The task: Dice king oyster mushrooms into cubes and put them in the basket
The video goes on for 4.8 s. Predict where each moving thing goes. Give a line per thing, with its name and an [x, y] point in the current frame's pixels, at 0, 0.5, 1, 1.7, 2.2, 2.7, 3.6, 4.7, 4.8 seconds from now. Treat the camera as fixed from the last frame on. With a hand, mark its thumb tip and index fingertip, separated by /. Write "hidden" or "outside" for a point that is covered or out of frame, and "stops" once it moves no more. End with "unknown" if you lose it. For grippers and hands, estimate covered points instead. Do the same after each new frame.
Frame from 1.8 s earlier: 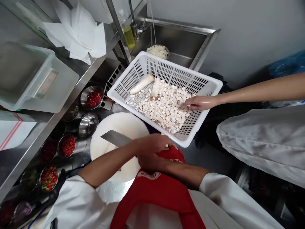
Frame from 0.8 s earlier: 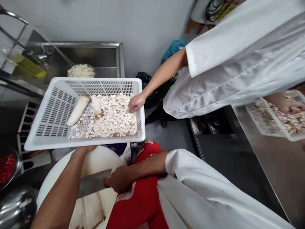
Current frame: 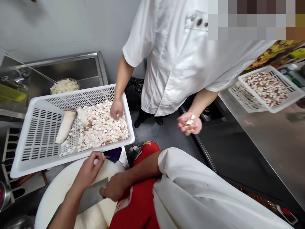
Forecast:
cleaver with black handle: [91, 195] [89, 199] [78, 208] [84, 190] [81, 200] [80, 199] [76, 210] [74, 217] [74, 216]
bunch of king oyster mushroom strips: [92, 219] [92, 219] [92, 219] outside outside outside outside outside outside
left hand: [103, 158]/[101, 159] [89, 144]/[90, 140] [92, 142]/[89, 136] [100, 204]/[75, 218] [98, 204]/[76, 219] [87, 207]/[84, 205] [87, 211]/[86, 206] [87, 216]/[86, 209] [89, 217]/[87, 210]
right hand: [111, 197]/[107, 198] [113, 196]/[103, 195] [112, 198]/[106, 195] [107, 186]/[101, 182] [107, 188]/[99, 187] [103, 190]/[103, 185] [100, 196]/[103, 190] [97, 202]/[99, 197] [99, 202]/[100, 197]

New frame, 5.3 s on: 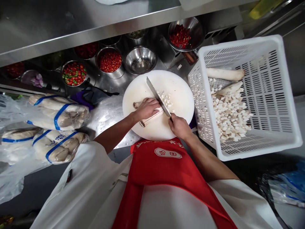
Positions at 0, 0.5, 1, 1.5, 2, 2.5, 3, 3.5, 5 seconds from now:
cleaver with black handle: [159, 99] [161, 106] [162, 112] [157, 102] [155, 103] [161, 114] [155, 106] [151, 105] [151, 113]
bunch of king oyster mushroom strips: [147, 112] [146, 111] [145, 113] [146, 114] [145, 114] [144, 114] [145, 114] [144, 115] [141, 116]
left hand: [158, 112]/[160, 109] [156, 112]/[158, 109] [154, 113]/[155, 111] [153, 114]/[154, 111] [153, 113]/[155, 111] [152, 113]/[152, 112] [149, 115]/[150, 113] [150, 115]/[150, 112] [146, 114]/[146, 114]
right hand: [168, 120]/[168, 117] [173, 128]/[172, 126] [175, 134]/[175, 134] [166, 125]/[166, 121] [164, 124]/[165, 122] [171, 136]/[172, 135] [165, 129]/[166, 126] [160, 125]/[161, 123] [161, 136]/[162, 135]

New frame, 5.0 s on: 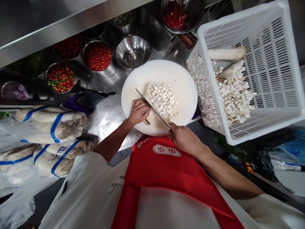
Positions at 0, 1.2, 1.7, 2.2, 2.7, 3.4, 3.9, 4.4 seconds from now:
cleaver with black handle: [154, 109] [151, 105] [147, 108] [152, 114] [147, 106] [146, 108] [150, 117] [145, 111]
left hand: [149, 110]/[149, 111] [146, 113]/[146, 113] [146, 112]/[146, 113] [143, 114]/[143, 114] [144, 115]/[143, 114] [144, 115]/[143, 114] [144, 121]/[144, 119] [147, 124]/[145, 119]
right hand: [170, 131]/[169, 130] [163, 128]/[163, 124] [161, 128]/[161, 126] [167, 138]/[167, 134] [159, 129]/[159, 125] [158, 130]/[159, 126] [164, 141]/[165, 139] [158, 132]/[157, 129]

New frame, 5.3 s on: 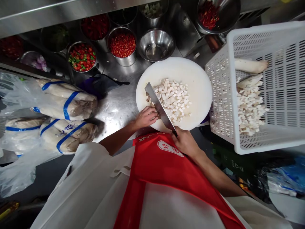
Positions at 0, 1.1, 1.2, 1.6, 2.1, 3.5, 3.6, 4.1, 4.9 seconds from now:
cleaver with black handle: [160, 108] [182, 98] [187, 96] [188, 103] [188, 115] [149, 107] [152, 107] [185, 99] [207, 128]
pile of diced mushroom cubes: [173, 100] [173, 100] [173, 100] [173, 100] [173, 100] [173, 100] [173, 100] [168, 101] [166, 99]
left hand: [157, 118]/[157, 116] [158, 117]/[160, 112] [156, 116]/[158, 111] [150, 104]/[151, 100] [147, 104]/[150, 99] [143, 101]/[144, 91] [145, 99]/[148, 92] [171, 101]/[169, 90] [162, 84]/[156, 77]
right hand: [171, 132]/[170, 130] [179, 127]/[181, 128] [183, 130]/[185, 130] [187, 144]/[192, 118] [190, 155]/[195, 129] [157, 137]/[154, 130] [159, 136]/[158, 131] [181, 135]/[183, 128] [228, 166]/[217, 146]

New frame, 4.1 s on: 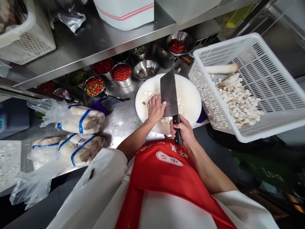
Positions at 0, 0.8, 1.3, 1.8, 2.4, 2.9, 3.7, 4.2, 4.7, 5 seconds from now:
cleaver with black handle: [170, 97] [200, 121] [195, 123] [172, 129] [195, 123] [294, 110] [294, 108] [220, 114] [185, 99] [179, 102]
pile of diced mushroom cubes: [161, 104] [162, 105] [162, 105] [163, 102] [181, 98] [266, 88] [171, 97] [171, 97] [169, 99] [172, 101]
left hand: [163, 103]/[160, 96] [155, 94]/[149, 90] [164, 120]/[156, 107] [173, 119]/[167, 108] [202, 111]/[196, 99] [301, 78]/[289, 75] [280, 99]/[283, 92] [193, 73]/[187, 73] [175, 97]/[175, 87] [179, 96]/[176, 88]
right hand: [174, 126]/[175, 121] [233, 155]/[216, 136] [208, 149]/[203, 144] [170, 142]/[171, 138] [194, 142]/[194, 137] [276, 131]/[279, 129] [282, 128]/[282, 126] [222, 141]/[221, 141] [183, 114]/[186, 118] [178, 116]/[182, 119]

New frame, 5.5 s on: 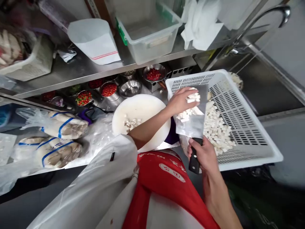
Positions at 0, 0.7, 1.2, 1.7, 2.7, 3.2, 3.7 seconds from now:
cleaver with black handle: [193, 116] [205, 118] [150, 131] [140, 125] [230, 140] [229, 138] [168, 117]
pile of diced mushroom cubes: [190, 106] [133, 126] [137, 128] [135, 117] [203, 125] stops
whole king oyster mushroom: [195, 95] [195, 95] [195, 95] [195, 95] [200, 94] [195, 86] [137, 113]
left hand: [197, 102]/[197, 92] [136, 109]/[133, 108] [141, 136]/[141, 124] [141, 117]/[138, 113] [197, 100]/[194, 93] [200, 85]/[195, 90] [136, 123]/[132, 114]
right hand: [189, 138]/[193, 142] [199, 145]/[202, 150] [151, 147]/[154, 150] [140, 144]/[144, 146] [223, 159]/[218, 163] [220, 160]/[216, 164] [170, 142]/[171, 141]

